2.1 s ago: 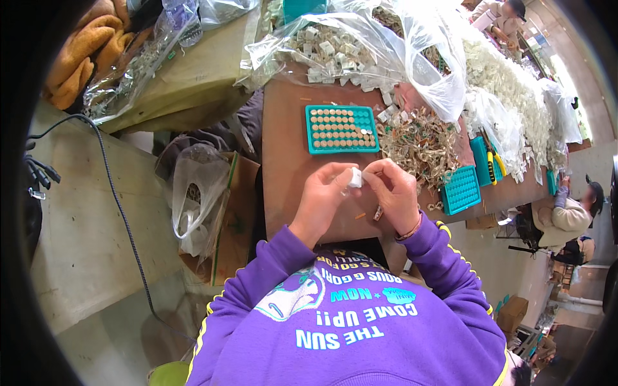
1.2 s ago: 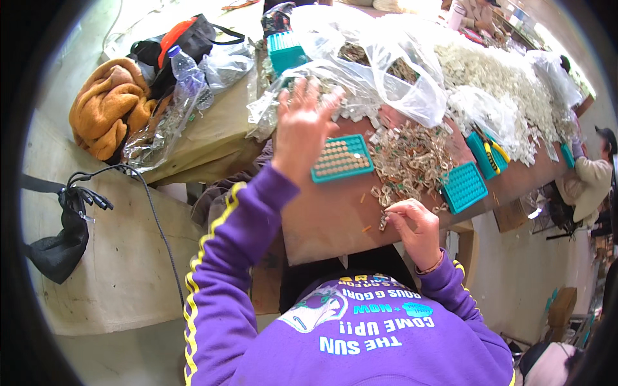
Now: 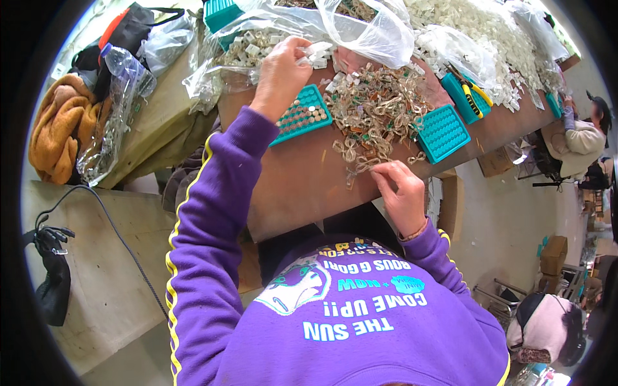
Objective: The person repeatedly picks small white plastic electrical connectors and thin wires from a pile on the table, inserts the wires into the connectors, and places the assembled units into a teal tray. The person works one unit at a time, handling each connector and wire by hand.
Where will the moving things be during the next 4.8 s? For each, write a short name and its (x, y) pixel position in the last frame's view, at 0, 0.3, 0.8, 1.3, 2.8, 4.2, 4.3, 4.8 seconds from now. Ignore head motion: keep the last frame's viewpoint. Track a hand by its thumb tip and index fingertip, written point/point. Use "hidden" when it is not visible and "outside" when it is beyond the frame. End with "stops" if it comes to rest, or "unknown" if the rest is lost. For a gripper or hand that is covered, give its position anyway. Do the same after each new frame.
white plastic connector case: (306, 58) (303, 115) (293, 122) (285, 168) (280, 181) (285, 181) stops
white plastic connector case: (320, 53) (311, 115) (308, 116) (302, 113) stops
coiled thin LED wire: (352, 176) (352, 177) (350, 174) (330, 180) (315, 198) (327, 198) (327, 199) (329, 206)
left hand: (305, 62)/(306, 44) (298, 123)/(309, 97) (294, 126)/(299, 99) (297, 168)/(301, 153) (301, 173)/(311, 169) (310, 176)/(313, 167) stops
right hand: (374, 175)/(375, 169) (358, 181)/(358, 169) (364, 171)/(362, 165) (327, 160)/(327, 162) (322, 182)/(317, 160) (323, 184)/(322, 186) (324, 187)/(322, 189) (330, 196)/(329, 192)

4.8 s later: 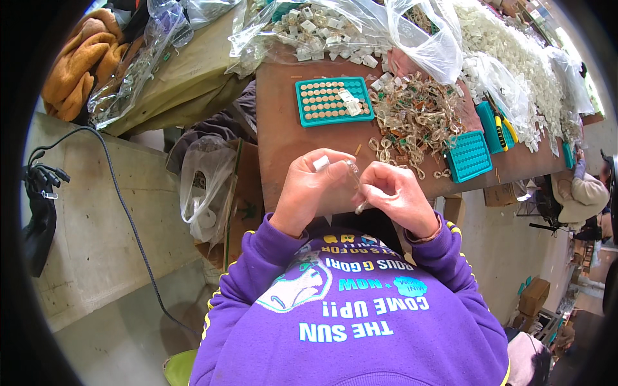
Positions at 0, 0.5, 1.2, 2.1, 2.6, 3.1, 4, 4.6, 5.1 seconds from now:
white plastic connector case: (321, 163) (324, 167) (330, 159) (330, 158) (330, 157) (318, 138) (330, 134) stops
white plastic connector case: (350, 102) (350, 102) (350, 102) (350, 102) (350, 102) (348, 99) (350, 156) stops
coiled thin LED wire: (359, 201) (362, 187) (362, 196) (350, 193) (345, 197) (332, 181) (333, 182) (333, 182) (336, 178)
left hand: (344, 165)/(350, 161) (332, 159)/(338, 148) (341, 176)/(330, 161) (339, 175)/(328, 172) (325, 160)/(323, 164) (310, 140)/(316, 143) (323, 138)/(325, 137) stops
right hand: (360, 192)/(359, 187) (356, 171)/(359, 161) (348, 173)/(342, 174) (351, 182)/(353, 180) (341, 185)/(344, 182) (354, 108)/(357, 88) (367, 103)/(368, 98) (367, 102)/(369, 98) (361, 95)/(359, 91)

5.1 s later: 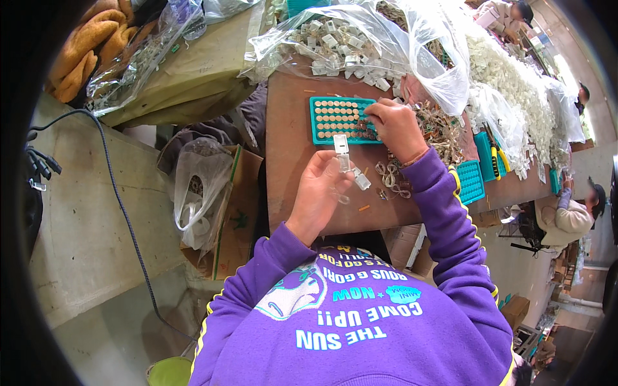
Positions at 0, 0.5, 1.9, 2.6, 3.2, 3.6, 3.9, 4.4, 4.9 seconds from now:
white plastic connector case: (342, 152) (343, 152) (341, 152) (346, 155) (344, 154) (363, 177) (355, 184) (363, 191) (360, 187)
coiled thin LED wire: (343, 199) (344, 197) (342, 198) (341, 202) (344, 202) (348, 217) (351, 221) (348, 232) (357, 226)
left hand: (334, 158)/(336, 155) (335, 159)/(337, 155) (331, 157)/(337, 154) (337, 161)/(339, 160) (336, 162)/(340, 159) (351, 171)/(358, 165) (345, 176)/(359, 167) (352, 182)/(363, 179) (344, 179)/(363, 172)
right hand: (371, 118)/(369, 113) (362, 155)/(363, 149) (367, 120)/(369, 117) (353, 161)/(358, 157) (357, 173)/(347, 162) (362, 166)/(359, 158) (356, 193)/(357, 175) (374, 185)/(372, 175) (366, 199)/(363, 181)

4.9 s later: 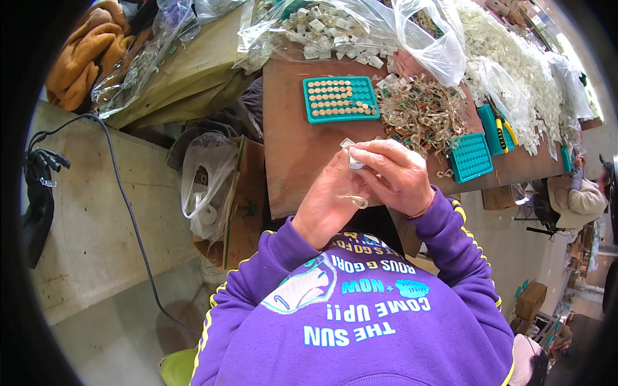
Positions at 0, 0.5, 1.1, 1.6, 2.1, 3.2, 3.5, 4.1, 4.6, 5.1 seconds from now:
white plastic connector case: (355, 160) (362, 162) (327, 146) (335, 147) (337, 147) (336, 145) (336, 144) (343, 144) (348, 144) (349, 143)
white plastic connector case: (347, 145) (350, 147) (352, 152) (354, 153) (355, 153) (355, 153) (355, 153) (360, 156) stops
coiled thin LED wire: (356, 201) (348, 192) (336, 179) (341, 178) (334, 182) (332, 178) (332, 178) (337, 178) (341, 179) (344, 178)
left hand: (339, 153)/(358, 146) (350, 159)/(370, 152) (315, 146)/(319, 136) (323, 148)/(327, 139) (326, 146)/(330, 139) (322, 139)/(329, 133) (322, 139)/(330, 134) (328, 140)/(337, 132) (334, 140)/(343, 132) (335, 139)/(343, 133)
right hand: (362, 172)/(356, 152) (363, 176)/(365, 160) (442, 154)/(446, 140) (459, 102)/(461, 100) (471, 103)/(468, 103) (471, 108)/(470, 104) (470, 112)/(468, 107) (482, 102)/(479, 93) (362, 136)/(355, 127) (363, 138)/(361, 123)

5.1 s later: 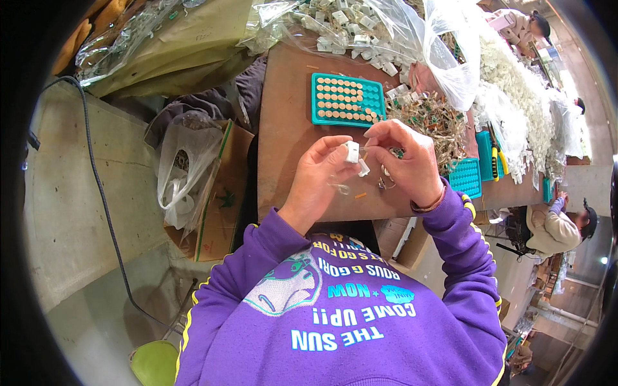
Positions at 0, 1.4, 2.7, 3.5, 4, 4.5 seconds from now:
white plastic connector case: (362, 168) (366, 170) (366, 167) (358, 165) (342, 153) (343, 156)
coiled thin LED wire: hidden hidden hidden (383, 158) (398, 180) (376, 180)
left hand: (339, 146)/(347, 139) (349, 152)/(356, 148) (358, 175)/(365, 166) (351, 159)/(359, 147) (336, 153)/(340, 145) (336, 156)/(338, 152)
right hand: (369, 150)/(371, 134) (372, 159)/(376, 153) (377, 148)/(381, 137) (407, 133)/(395, 128) (413, 148)/(408, 143) (374, 183)/(382, 177)

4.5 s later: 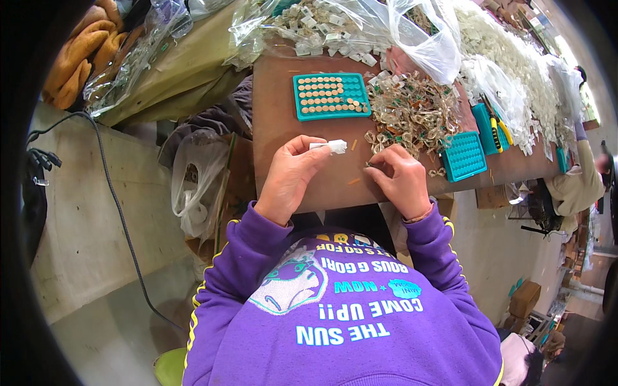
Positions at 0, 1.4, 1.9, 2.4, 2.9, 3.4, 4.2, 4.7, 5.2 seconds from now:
white plastic connector case: (330, 146) (310, 152) (306, 154) (312, 167) (312, 168) (316, 177) (321, 179) (317, 167) (323, 169)
coiled thin LED wire: (371, 166) (363, 150) (368, 160) (362, 172) (370, 172) (356, 166) (349, 193) (342, 208) (349, 212)
left hand: (323, 146)/(325, 143) (308, 147)/(318, 147) (337, 156)/(337, 148) (344, 167)/(345, 157) (346, 167)/(342, 161) (350, 172)/(350, 161) (349, 171)/(350, 162) (348, 167)/(355, 165) (353, 171)/(359, 169)
right hand: (369, 170)/(376, 162) (361, 150)/(361, 145) (361, 168)/(363, 161) (357, 188)/(369, 166) (373, 176)/(381, 167) (362, 176)/(363, 172) (363, 173)/(364, 167) stops

